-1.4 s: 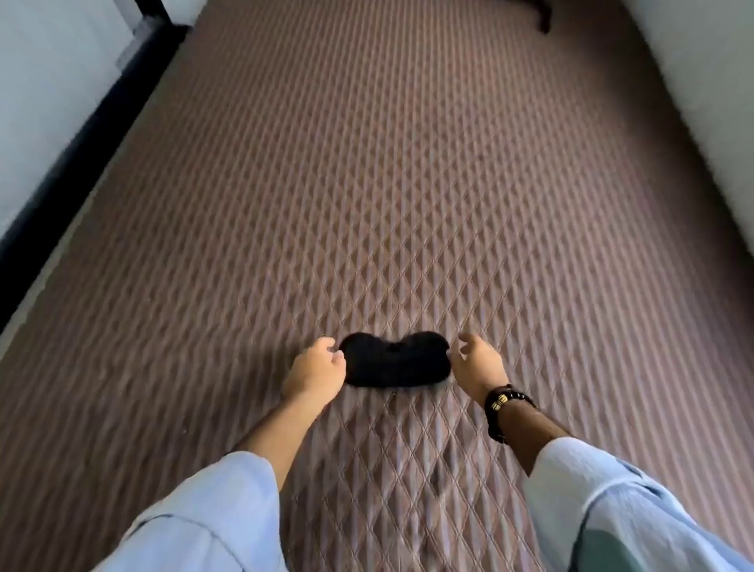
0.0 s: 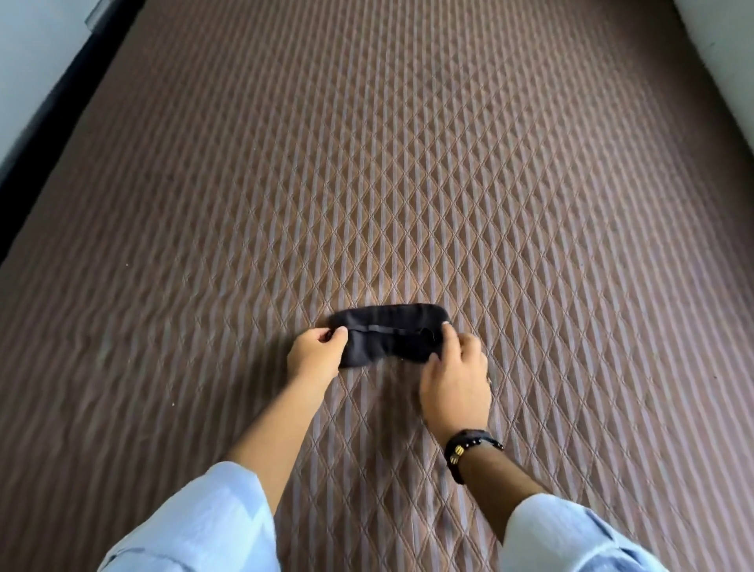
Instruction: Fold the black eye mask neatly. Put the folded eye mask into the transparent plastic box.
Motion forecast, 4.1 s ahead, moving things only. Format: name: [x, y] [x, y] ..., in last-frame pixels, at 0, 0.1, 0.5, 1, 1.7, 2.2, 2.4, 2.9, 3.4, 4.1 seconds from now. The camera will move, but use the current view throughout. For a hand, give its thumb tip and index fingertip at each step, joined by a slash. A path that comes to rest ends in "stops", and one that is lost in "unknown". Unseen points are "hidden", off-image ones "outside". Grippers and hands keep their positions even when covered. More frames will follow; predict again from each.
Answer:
black eye mask: [388, 331] [390, 331] [415, 331] [431, 332] hidden hidden hidden hidden hidden hidden
left hand: [339, 329]/[335, 332] [337, 327]/[333, 325] [401, 317]/[394, 312] [403, 344]/[409, 334] unknown
right hand: [435, 354]/[449, 327] [454, 340]/[464, 330] [436, 340]/[439, 341] [441, 333]/[443, 344] unknown

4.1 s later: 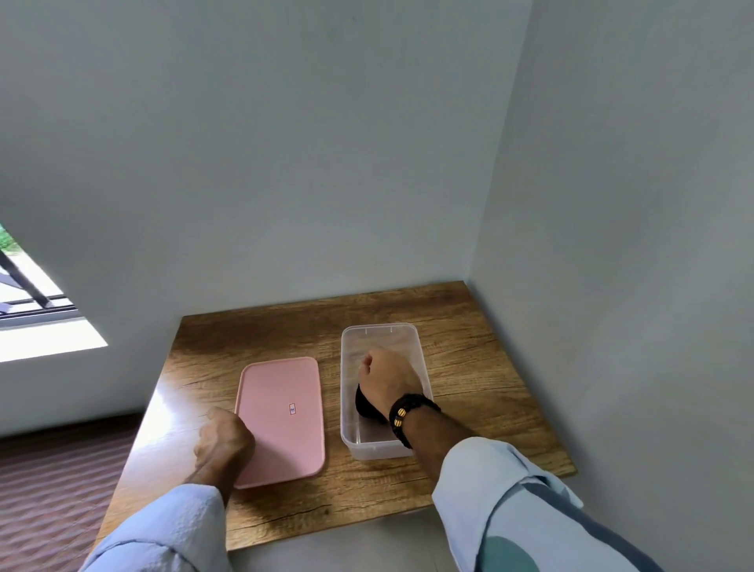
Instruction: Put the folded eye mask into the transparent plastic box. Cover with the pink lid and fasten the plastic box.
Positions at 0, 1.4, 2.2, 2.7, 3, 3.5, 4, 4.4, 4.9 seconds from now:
pink plastic lid: [280, 420] [327, 347] [386, 383] [387, 386] [384, 389] [382, 384] [382, 385] [385, 386] [384, 393]
left hand: [222, 417]/[217, 426] [277, 352]/[291, 360] [345, 375]/[350, 384] [333, 334]/[337, 345] [334, 333]/[341, 346] [336, 338]/[336, 351] [336, 365]/[340, 381] [345, 355]/[341, 337] [353, 328]/[355, 320]
right hand: [366, 357]/[365, 364] [358, 322]/[377, 316] [429, 368]/[430, 360] [420, 331]/[419, 342] [417, 330]/[411, 343] [423, 361]/[420, 374] [425, 365]/[419, 380] [429, 377]/[426, 389] [404, 331]/[407, 321]

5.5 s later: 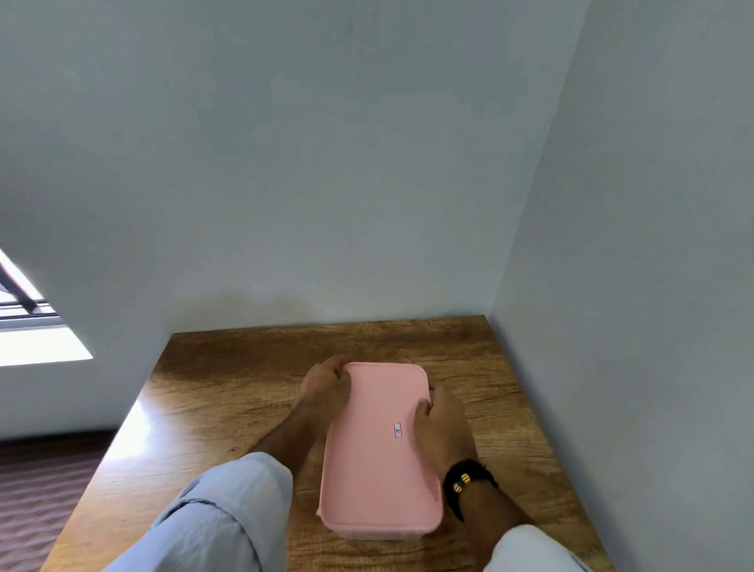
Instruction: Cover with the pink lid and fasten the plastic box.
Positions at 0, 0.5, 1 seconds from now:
right hand: [424, 396]/[425, 384] [420, 375]/[419, 373] [419, 371]/[419, 379]

